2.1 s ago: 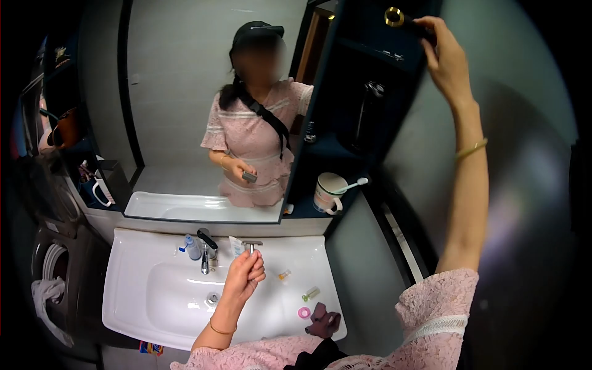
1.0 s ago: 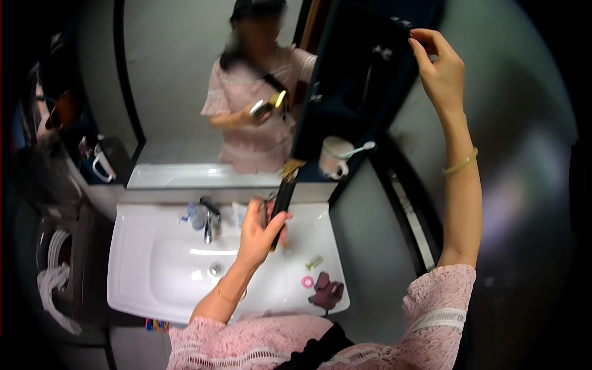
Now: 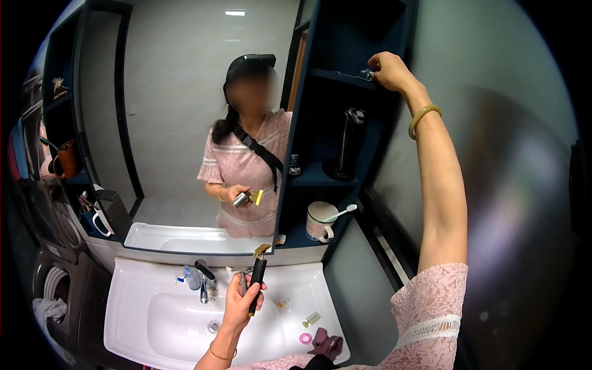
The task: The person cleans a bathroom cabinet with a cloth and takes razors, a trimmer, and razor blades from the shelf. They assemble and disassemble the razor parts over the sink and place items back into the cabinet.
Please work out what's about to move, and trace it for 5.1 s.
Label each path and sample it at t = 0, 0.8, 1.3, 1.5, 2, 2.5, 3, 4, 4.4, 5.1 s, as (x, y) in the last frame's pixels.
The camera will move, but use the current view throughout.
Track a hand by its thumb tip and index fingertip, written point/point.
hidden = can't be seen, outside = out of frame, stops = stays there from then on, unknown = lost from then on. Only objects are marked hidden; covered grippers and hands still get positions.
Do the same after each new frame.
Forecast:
black and gold hair trimmer: (257, 278) (262, 263) (267, 278) (260, 281) (252, 281) (256, 281) (258, 287) (232, 293) stops
silver safety razor: (243, 279) (249, 260) (256, 271) (249, 275) (241, 275) (245, 275) (246, 282) (221, 289) stops
chunky chrome razor part: (368, 74) (290, 244) (280, 279) (272, 285) (264, 285) (269, 285) (274, 289) (247, 297) stops
thin dark metal tool: (348, 75) hidden hidden hidden (349, 75) (363, 77) (272, 272) hidden hidden hidden
left hand: (257, 284)/(251, 283) (266, 258)/(267, 253) (276, 273)/(274, 272) (269, 279)/(266, 277) (259, 278)/(260, 277) (263, 277)/(262, 275) (268, 282)/(265, 279) (239, 292)/(237, 289) (244, 291)/(242, 288) (244, 294)/(241, 290)
right hand: (376, 73)/(371, 65) (304, 248)/(298, 230) (338, 203)/(342, 181) (371, 81)/(369, 62) (370, 82)/(362, 75) (376, 79)/(370, 76) (282, 276)/(281, 272) (351, 77)/(346, 76) (344, 76)/(336, 71) (345, 68)/(339, 64)

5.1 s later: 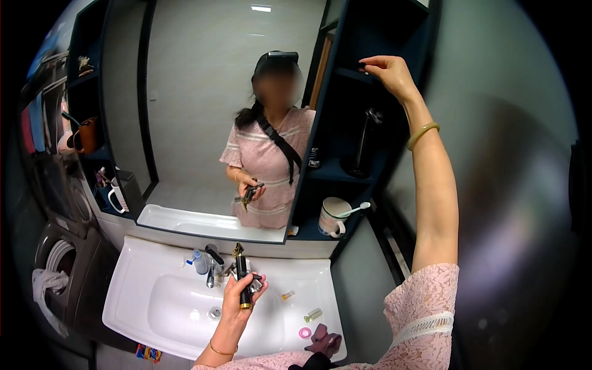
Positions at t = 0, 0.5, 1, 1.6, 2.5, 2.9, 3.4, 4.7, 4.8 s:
black and gold hair trimmer: (242, 277) (244, 277) (250, 277) (247, 286) (252, 284) (259, 292) (261, 297) (260, 302) (260, 302)
silver safety razor: (231, 272) (233, 272) (240, 272) (236, 280) (242, 278) (250, 284) (252, 289) (252, 296) (251, 296)
chunky chrome razor part: (255, 283) (257, 283) (263, 285) (259, 293) (267, 292) (271, 301) (271, 308) stops
small black cleaning brush: (362, 67) (363, 68) (394, 88) (370, 68) (333, 202) (289, 290) (283, 301) (277, 308) (276, 308)
left hand: (251, 277)/(248, 273) (252, 277)/(249, 272) (258, 278)/(257, 275) (254, 286)/(253, 282) (262, 285)/(259, 279) (267, 290)/(264, 287) (272, 297)/(267, 293) (271, 302)/(269, 300) (270, 302)/(269, 300)
right hand: (367, 67)/(361, 62) (366, 66)/(363, 63) (397, 80)/(391, 73) (374, 70)/(374, 65) (340, 194)/(340, 187) (296, 285)/(298, 279) (285, 296)/(289, 291) (279, 303)/(280, 300) (278, 303)/(279, 300)

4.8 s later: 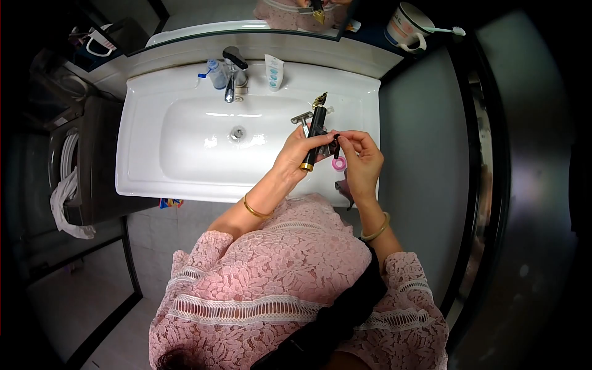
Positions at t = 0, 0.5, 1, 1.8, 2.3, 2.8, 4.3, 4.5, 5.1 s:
black and gold hair trimmer: (314, 133) (319, 135) (316, 137) (297, 140) (292, 136) (298, 135) (293, 133) stops
silver safety razor: (303, 124) (308, 124) (307, 124) (284, 128) (279, 125) (286, 124) (280, 123) stops
small black cleaning brush: (337, 146) (336, 153) (337, 155) (315, 155) (312, 151) (316, 150) (311, 147) stops
left hand: (330, 135)/(326, 131) (333, 142)/(325, 132) (332, 144)/(325, 135) (313, 146)/(302, 132) (308, 143)/(298, 129) (314, 142)/(302, 129) (309, 139)/(296, 128) stops

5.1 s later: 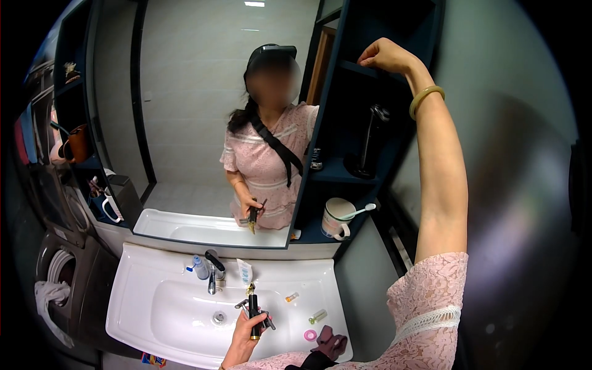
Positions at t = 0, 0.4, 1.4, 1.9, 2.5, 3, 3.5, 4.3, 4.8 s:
black and gold hair trimmer: (253, 313) (252, 313) (248, 316) (239, 320) (250, 318) (251, 320) (249, 320) (242, 322) (180, 320)
silver safety razor: (243, 306) (242, 308) (238, 312) (229, 318) (239, 315) (241, 317) (239, 318) (232, 319) (171, 315)
small black cleaning brush: (269, 322) (269, 321) (266, 321) (256, 322) (267, 322) (268, 324) (267, 324) (260, 325) (194, 327)
small gold and silver coins: hidden hidden hidden (271, 273) (277, 285) (282, 292) (278, 292) hidden hidden
left hand: (265, 316)/(255, 309) (264, 316)/(255, 309) (260, 315)/(251, 311) (251, 317)/(242, 316) (262, 317)/(253, 314) (262, 318)/(253, 317) (261, 318)/(251, 317) (254, 319)/(246, 317) (189, 320)/(184, 316)
right hand: (361, 65)/(359, 62) (363, 64)/(363, 65) (302, 274)/(296, 276) (275, 262)/(257, 265) (282, 283)/(272, 282) (283, 292)/(279, 287) (281, 292)/(278, 287) (270, 296)/(262, 295) (235, 268)/(233, 266)

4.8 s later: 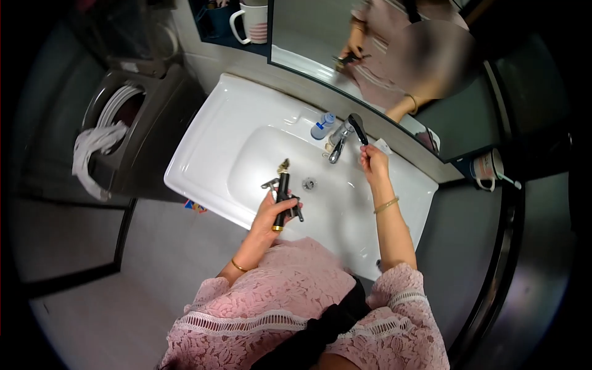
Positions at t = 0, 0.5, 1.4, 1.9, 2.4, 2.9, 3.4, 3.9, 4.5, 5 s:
black and gold hair trimmer: (281, 196) (233, 174) (250, 173) (245, 177) (244, 177) (241, 175) (253, 177) (325, 214) (347, 233) (336, 224)
silver safety razor: (271, 187) (224, 165) (241, 164) (235, 167) (236, 167) (234, 165) (250, 164) (323, 202) (346, 222) (335, 212)
small black cleaning brush: (298, 211) (247, 188) (263, 188) (258, 191) (258, 191) (251, 191) (258, 195) (327, 232) (348, 249) (339, 240)
chrome faucet lever: (358, 129) (354, 120) (354, 120) (354, 120) (350, 117) (352, 122) (354, 128) stops
left hand: (295, 200)/(288, 191) (242, 176)/(239, 169) (260, 178)/(254, 170) (254, 179)/(250, 173) (254, 181)/(249, 174) (249, 180)/(246, 173) (260, 182)/(260, 174) (332, 220)/(328, 211) (354, 240)/(348, 230) (343, 231)/(341, 222)
right hand: (367, 148)/(363, 143) (333, 173)/(332, 166) (324, 163)/(320, 162) (328, 161)/(322, 165) (361, 120)/(353, 137) (349, 171)/(335, 169) (355, 209)/(351, 202) (397, 265)/(409, 261) (398, 259)/(400, 262) (396, 264)/(403, 259)

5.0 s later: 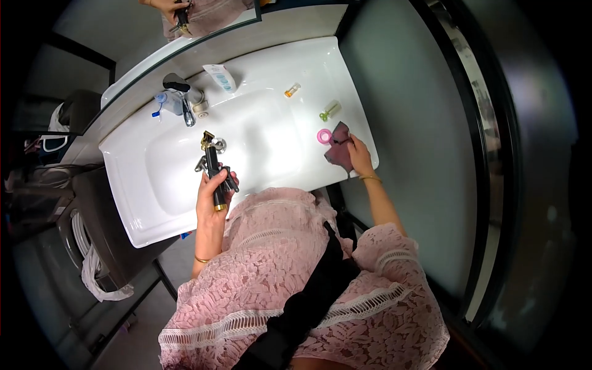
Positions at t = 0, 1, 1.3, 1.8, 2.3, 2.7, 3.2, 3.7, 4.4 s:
black and gold hair trimmer: (214, 173) (223, 174) (224, 174) (225, 176) (230, 175) (231, 173) (230, 173) (190, 197) (130, 266)
silver safety razor: (203, 166) (211, 168) (211, 169) (212, 171) (218, 169) (219, 169) (215, 169) (179, 197) (126, 268)
small black cleaning brush: (231, 182) (241, 183) (243, 182) (243, 183) (248, 181) (250, 180) (249, 177) (209, 194) (134, 262)
left hand: (224, 173)/(221, 166) (233, 174)/(227, 167) (234, 172)/(226, 168) (234, 173)/(227, 170) (241, 171)/(233, 169) (241, 172)/(234, 167) (242, 170)/(231, 163) (199, 191)/(192, 187) (130, 261)/(129, 260)
right hand: (348, 145)/(353, 134) (351, 149)/(351, 144) (351, 147)/(352, 143) (359, 140)/(357, 138) (352, 152)/(355, 145) (352, 155)/(354, 145) (356, 155)/(357, 151) (312, 143)/(314, 139) (151, 201)/(152, 197)

